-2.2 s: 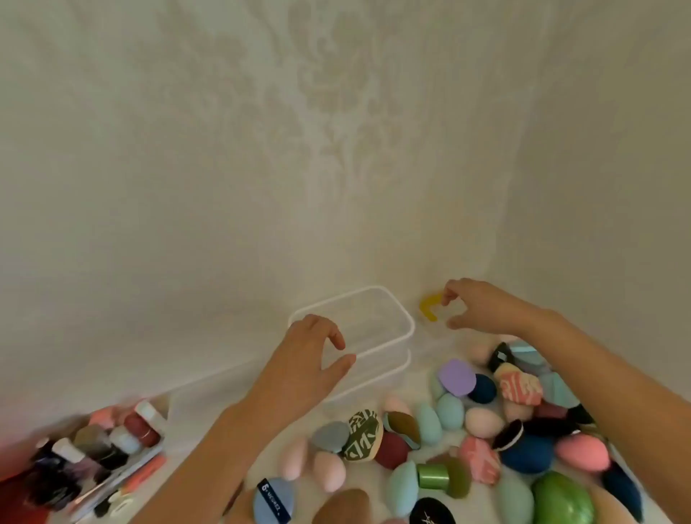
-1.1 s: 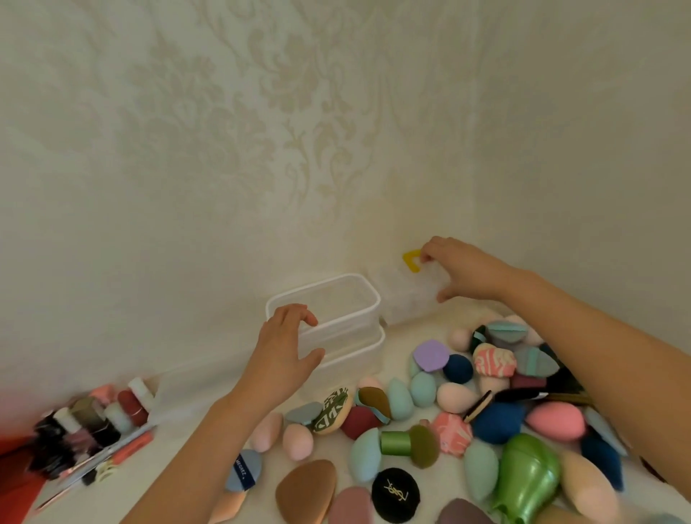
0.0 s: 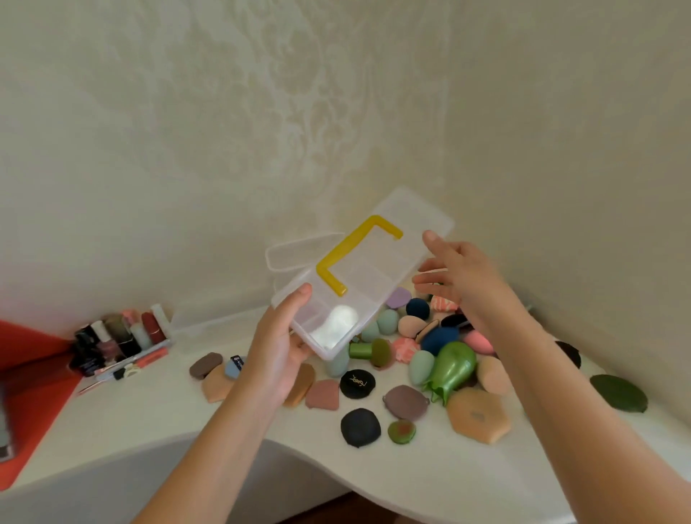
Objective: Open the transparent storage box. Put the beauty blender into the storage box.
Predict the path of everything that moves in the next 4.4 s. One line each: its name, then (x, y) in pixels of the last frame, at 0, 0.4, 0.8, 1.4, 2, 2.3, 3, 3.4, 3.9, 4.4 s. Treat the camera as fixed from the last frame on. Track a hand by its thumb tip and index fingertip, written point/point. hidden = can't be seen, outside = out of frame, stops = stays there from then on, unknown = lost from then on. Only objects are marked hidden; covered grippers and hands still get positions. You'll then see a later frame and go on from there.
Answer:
transparent storage box with yellow handle: (363, 270) (359, 277) (350, 283) (343, 260) (378, 282) (363, 281) (315, 312) (287, 338) (227, 370) (243, 397)
plain black round puff: (361, 427) (361, 427) (361, 427) (361, 427) (361, 427) (361, 427) (361, 427) (361, 427) (361, 427) (376, 382)
left hand: (309, 288)/(320, 282) (336, 318)/(306, 281) (339, 343)/(296, 295) (344, 321)/(287, 275) (319, 354)/(315, 291) (282, 346)/(282, 271) (228, 404)/(230, 272) (188, 313)/(180, 287) (116, 351)/(114, 321) (135, 397)/(138, 370)
right hand: (425, 233)/(425, 252) (413, 249)/(419, 261) (403, 250)/(410, 265) (353, 275)/(359, 290) (397, 191)/(394, 171) (402, 209)/(394, 191) (377, 253)/(373, 216) (353, 273)/(340, 249) (358, 424)/(348, 399) (373, 388)/(364, 383)

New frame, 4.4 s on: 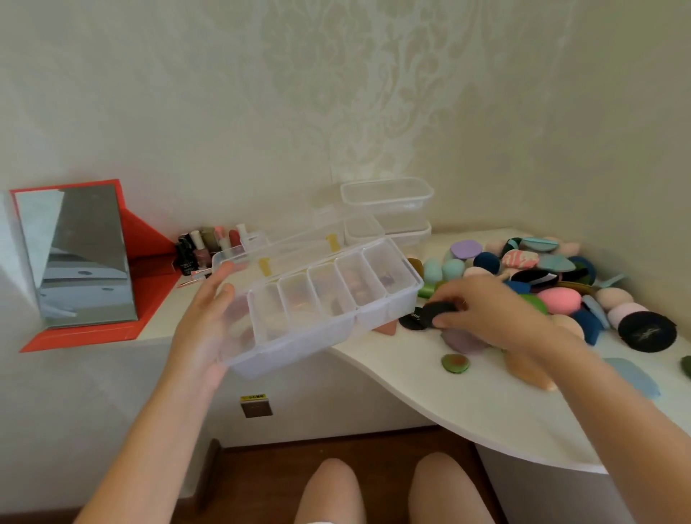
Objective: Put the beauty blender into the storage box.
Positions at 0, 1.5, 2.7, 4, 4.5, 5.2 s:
transparent storage box with yellow handle: (315, 300) (331, 317) (340, 307) (344, 291) (427, 284) (424, 280)
plain black round puff: (437, 313) (298, 381) (308, 377) (302, 362) (370, 336) (377, 329)
black and tan puff with gold logo: (413, 320) hidden (317, 343) (307, 352) (375, 328) (381, 323)
large black puff with logo: (647, 331) (647, 331) (647, 331) (647, 331) (629, 305) (599, 265)
left hand: (232, 281)/(237, 258) (293, 355)/(274, 319) (299, 358)/(276, 319) (296, 348)/(272, 298) (364, 324)/(357, 271) (370, 314)/(367, 273)
right hand: (434, 318)/(426, 312) (367, 314)/(339, 318) (316, 332)/(323, 339) (411, 302)/(375, 312) (607, 306)/(615, 294) (625, 266)/(591, 261)

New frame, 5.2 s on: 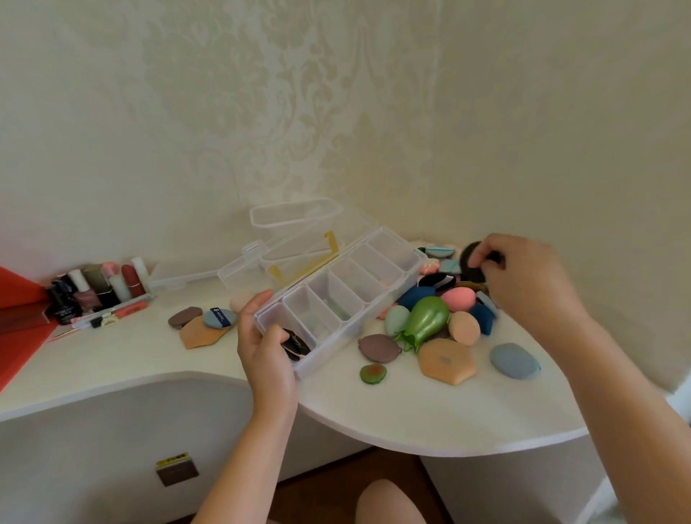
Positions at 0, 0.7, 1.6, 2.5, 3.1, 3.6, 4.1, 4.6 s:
transparent storage box with yellow handle: (335, 294) (332, 279) (332, 284) (318, 287) (316, 286) (312, 276) stops
large black puff with logo: (478, 261) (286, 338) (292, 349) (295, 344) (295, 341) (294, 344) hidden hidden
all-black round puff: (436, 280) (436, 280) (436, 280) (435, 262) (433, 249) (296, 300) (277, 327) (278, 336)
left hand: (283, 336)/(275, 293) (282, 322)/(271, 297) (292, 327)/(270, 298) (280, 339)/(259, 302) (280, 339)/(259, 303) (282, 335)/(260, 305) (281, 332)/(257, 304) (283, 329)/(257, 304)
right hand: (497, 260)/(472, 259) (273, 309)/(303, 329) (311, 334)/(316, 351) (426, 263)/(411, 261) (444, 255)/(438, 246) (295, 299)/(291, 267) (293, 337)/(289, 339) (296, 320)/(298, 330)

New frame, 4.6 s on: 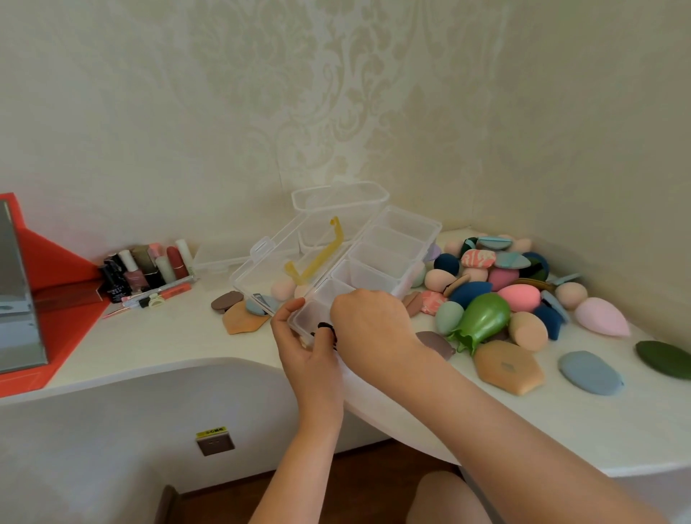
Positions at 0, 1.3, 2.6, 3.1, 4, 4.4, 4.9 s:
all-black round puff: (327, 332) (340, 330) hidden hidden hidden hidden (334, 302)
tan round puff with black back: (456, 284) (415, 254) (329, 326) (344, 318) (340, 310) (345, 310) (340, 326)
left hand: (330, 322)/(305, 295) (311, 332)/(302, 297) (311, 325)/(308, 295) (325, 333)/(318, 302) (327, 329)/(318, 303) (330, 334)/(321, 306) (331, 334)/(324, 305)
right hand: (345, 314)/(350, 327) (416, 236)/(418, 240) (329, 310)/(329, 323) (345, 304)/(351, 303) (346, 291)/(347, 290) (351, 310)/(346, 294) (334, 321)/(327, 313)

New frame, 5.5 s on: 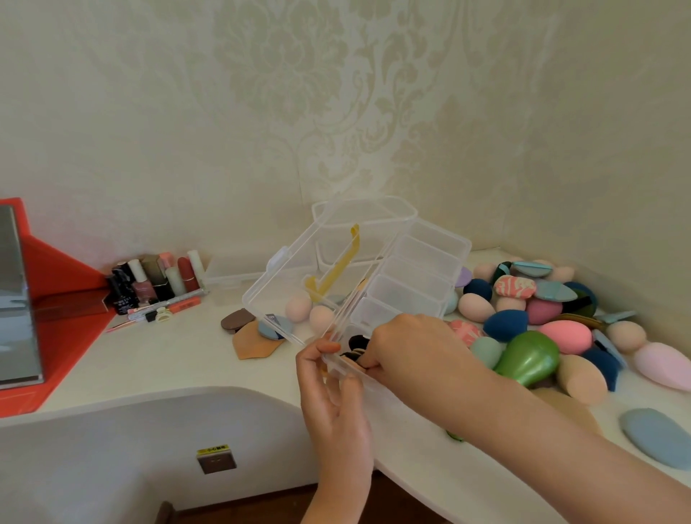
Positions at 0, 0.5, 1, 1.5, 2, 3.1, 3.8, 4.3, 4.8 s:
transparent storage box with yellow handle: (387, 292) (381, 293) (378, 290) (381, 290) (399, 301) (442, 315) (412, 304) stops
plain black round puff: hidden hidden hidden hidden (380, 385) (419, 399) hidden hidden hidden
black and tan puff with gold logo: hidden hidden hidden hidden (383, 379) (422, 392) hidden hidden hidden
large black puff with logo: hidden hidden hidden hidden (385, 370) (422, 380) hidden hidden hidden
all-black round puff: (358, 342) hidden hidden hidden (379, 360) (418, 368) (406, 369) (399, 365) (413, 373)
tan round puff with black back: (354, 360) (348, 353) (358, 362) (369, 371) (382, 382) (423, 395) (411, 392) (410, 390) hidden
light blue teardrop puff: (656, 436) (656, 436) (656, 436) (656, 436) (656, 436) (676, 410) (406, 345) (411, 333) (417, 320)
left hand: (356, 370)/(345, 343) (350, 363)/(343, 343) (343, 362)/(336, 342) (345, 359)/(336, 340) (364, 348)/(348, 343) (391, 364)/(401, 343) (395, 374)/(399, 350) (398, 367)/(379, 339) (402, 360)/(408, 357)
right hand: (371, 346)/(366, 359) (365, 345)/(357, 351) (346, 361)/(322, 348) (356, 370)/(361, 375) (446, 381)/(402, 369) (671, 390)/(685, 399) (427, 358)/(428, 366) (408, 359)/(408, 360) (454, 343)/(434, 342)

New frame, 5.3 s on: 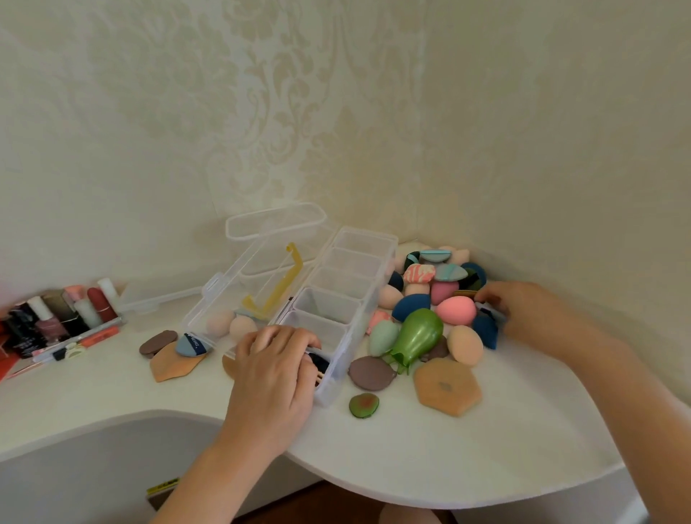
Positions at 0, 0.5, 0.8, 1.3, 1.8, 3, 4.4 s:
blue-grey round puff: (491, 311) (453, 264) (347, 295) (323, 330) (326, 345) (333, 346) hidden
blue round puff with teal strap: (435, 255) (435, 255) (435, 255) (435, 255) (435, 255) (434, 219) hidden
left hand: (297, 351)/(316, 352) (303, 350)/(319, 352) (305, 349)/(320, 351) (301, 355)/(308, 351) (313, 349)/(320, 343) (325, 346)/(327, 352) (326, 349)/(316, 346)
right hand: (497, 321)/(476, 304) (481, 253)/(459, 252) (379, 286)/(349, 287) (330, 323)/(314, 298) (330, 323)/(316, 330) (454, 208)/(448, 217) (324, 341)/(333, 349)

